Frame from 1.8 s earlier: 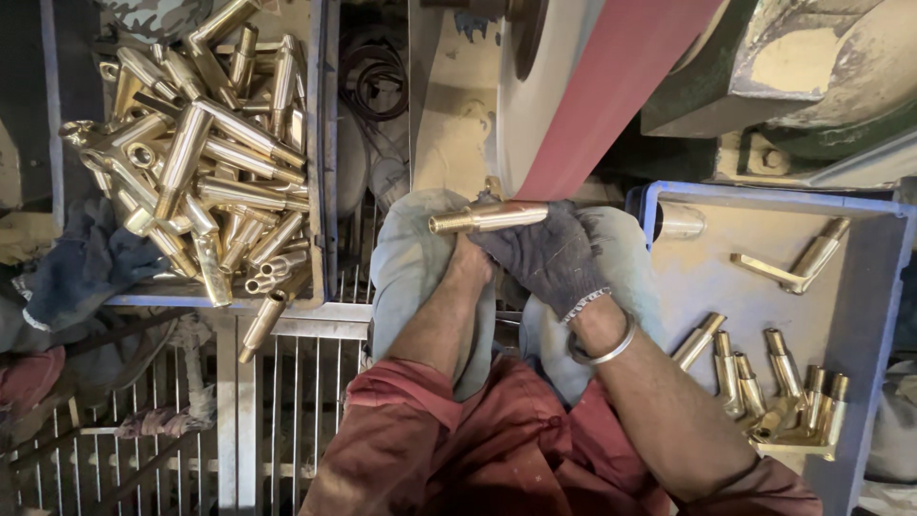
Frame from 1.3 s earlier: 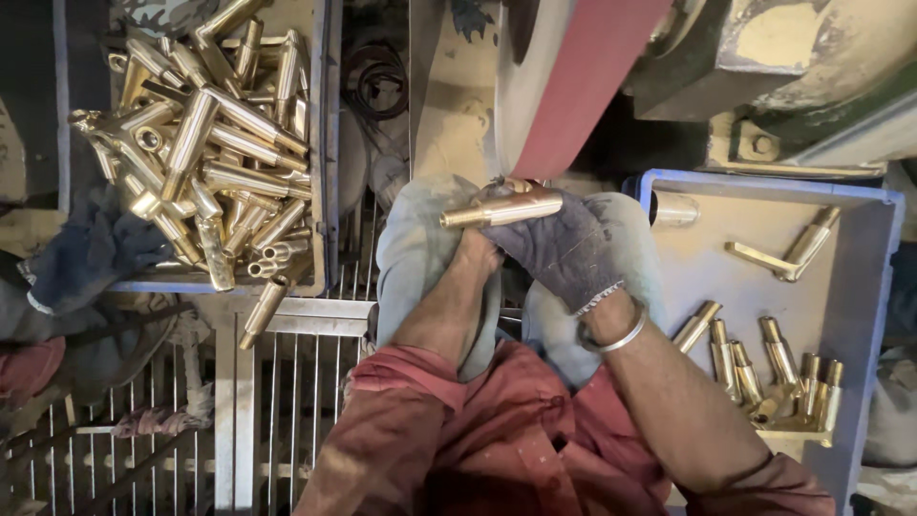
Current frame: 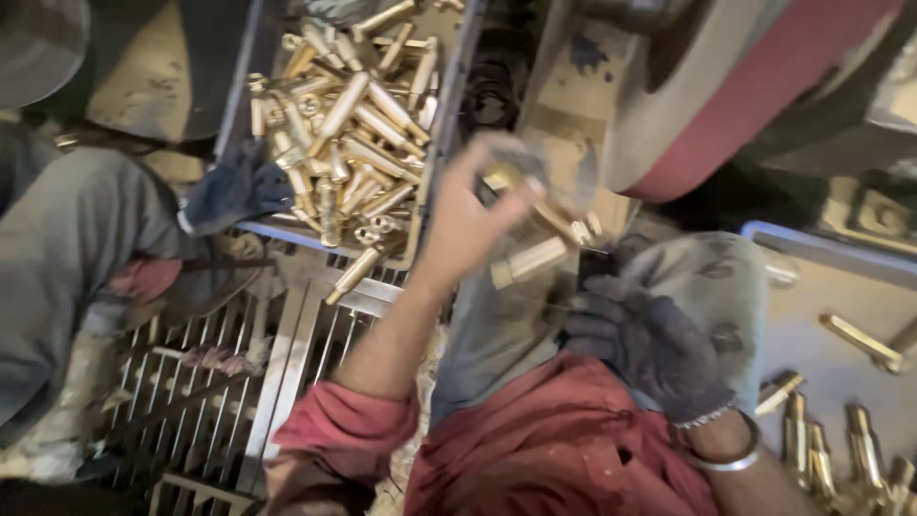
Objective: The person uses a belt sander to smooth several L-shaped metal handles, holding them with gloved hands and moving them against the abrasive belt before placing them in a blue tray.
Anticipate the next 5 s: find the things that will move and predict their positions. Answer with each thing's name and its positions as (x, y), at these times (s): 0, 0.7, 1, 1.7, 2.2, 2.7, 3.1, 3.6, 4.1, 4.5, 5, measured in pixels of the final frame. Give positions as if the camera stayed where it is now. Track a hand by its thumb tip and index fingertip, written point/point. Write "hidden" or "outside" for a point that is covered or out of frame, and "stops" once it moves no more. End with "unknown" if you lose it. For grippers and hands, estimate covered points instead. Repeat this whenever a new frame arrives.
L-shaped brass handle: (552, 236) outside stops
L-shaped brass handle: (775, 394) (775, 394) (775, 394) (775, 394) (775, 394) (743, 379) outside (682, 340) (689, 302) (668, 225) (658, 207)
small grey rag: (516, 166) (263, 155) (390, 229) (497, 282) (496, 281) (461, 267) (512, 264) (594, 297) (610, 285) (588, 243) (588, 230)
left hand: (528, 190)/(519, 166) (288, 157)/(262, 158) (400, 219)/(389, 212) (509, 292)/(504, 256) (493, 296)/(503, 257) (464, 282)/(468, 245) (510, 272)/(510, 239) (611, 332)/(610, 291) (617, 271)/(622, 261) (601, 218)/(609, 218) (594, 193)/(597, 203)
right hand: (659, 307)/(592, 291) (655, 293)/(599, 280) (679, 296)/(627, 270) (807, 458)/(844, 455) (786, 440)/(813, 450) (719, 387)/(734, 405) (915, 420)/outside (744, 360)/(700, 363) (696, 327)/(720, 286) (673, 253)/(696, 212) (667, 220)/(680, 191)

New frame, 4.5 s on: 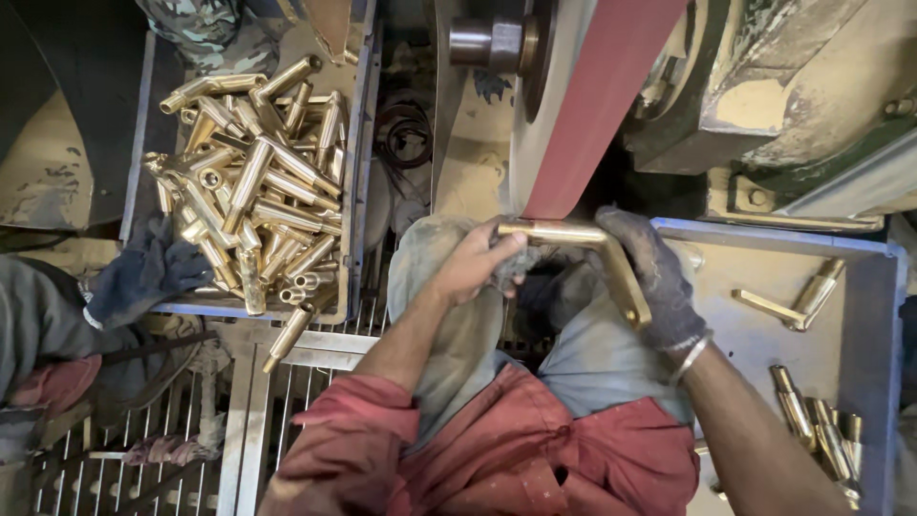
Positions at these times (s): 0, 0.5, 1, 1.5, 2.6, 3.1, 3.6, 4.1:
L-shaped brass handle: (585, 236) (573, 218) (551, 218) (553, 222) (535, 219) (538, 222) (546, 221) (528, 221)
small grey rag: (516, 262) (515, 249) (512, 241) (508, 243) (496, 242) (492, 246) stops
left hand: (524, 237)/(531, 235) (514, 213)/(519, 221) (509, 209)/(514, 217) (506, 209)/(511, 217) (489, 204)/(497, 217) (487, 205)/(496, 215) (478, 205)/(490, 215) (479, 204)/(487, 216)
right hand: (593, 264)/(604, 225) (583, 232)/(590, 202) (582, 210)/(585, 181) (575, 194)/(568, 232) (566, 215)/(579, 192) (564, 206)/(570, 211) (555, 241)/(571, 210) (559, 211)/(563, 207)

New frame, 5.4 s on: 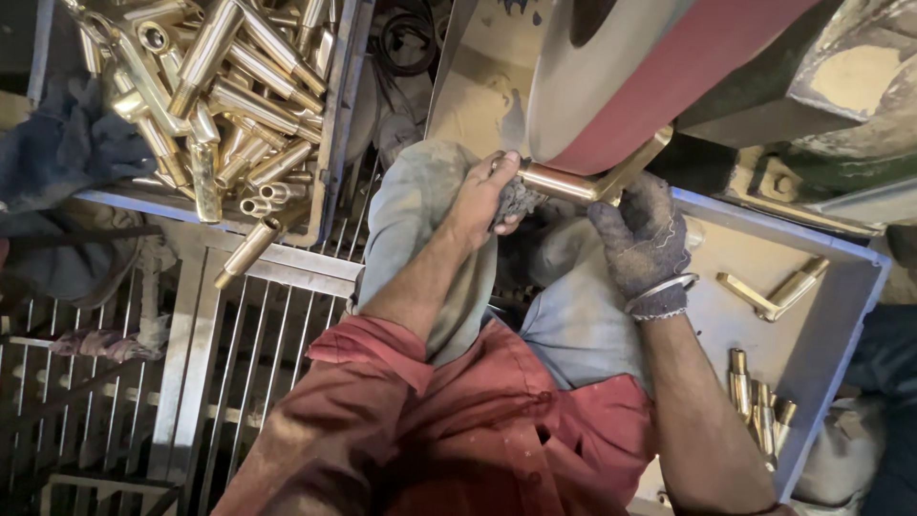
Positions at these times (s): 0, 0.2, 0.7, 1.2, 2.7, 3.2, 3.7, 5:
L-shaped brass handle: (579, 186) (572, 184) (646, 278) (649, 300) (584, 180) (652, 271) (660, 297) (582, 185)
small grey rag: (516, 202) (514, 200) (539, 277) (540, 292) (515, 193) (552, 283) (556, 299) (527, 203)
left hand: (513, 153)/(525, 168) (513, 152)/(523, 167) (549, 245)/(556, 227) (553, 270)/(563, 234) (520, 151)/(520, 164) (558, 257)/(563, 234) (558, 281)/(563, 242) (530, 157)/(530, 168)
right hand: (595, 206)/(617, 175) (600, 200)/(618, 167) (670, 299)/(714, 280) (649, 327)/(689, 302) (597, 200)/(601, 170) (657, 296)/(689, 266) (661, 323)/(694, 290) (617, 190)/(610, 176)

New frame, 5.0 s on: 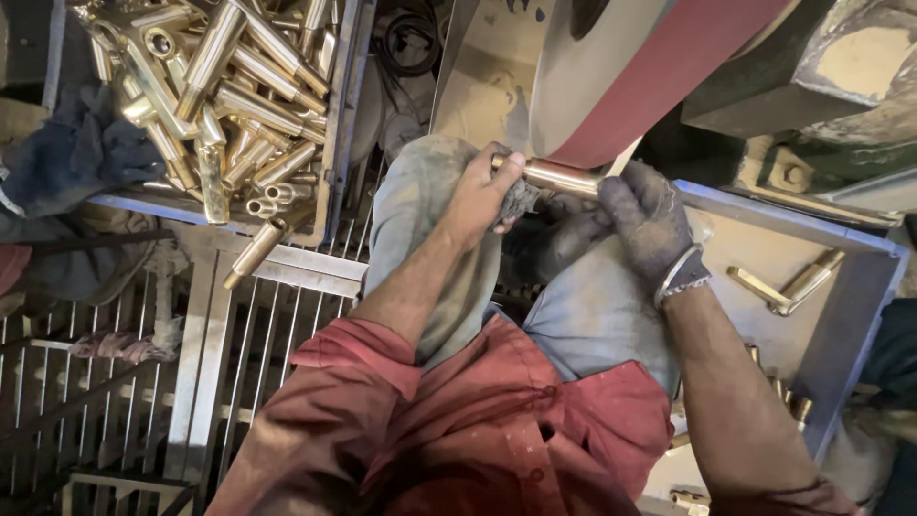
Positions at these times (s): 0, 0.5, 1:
right hand: (608, 184)/(601, 171) (607, 180)/(601, 182) (593, 203)/(616, 168)

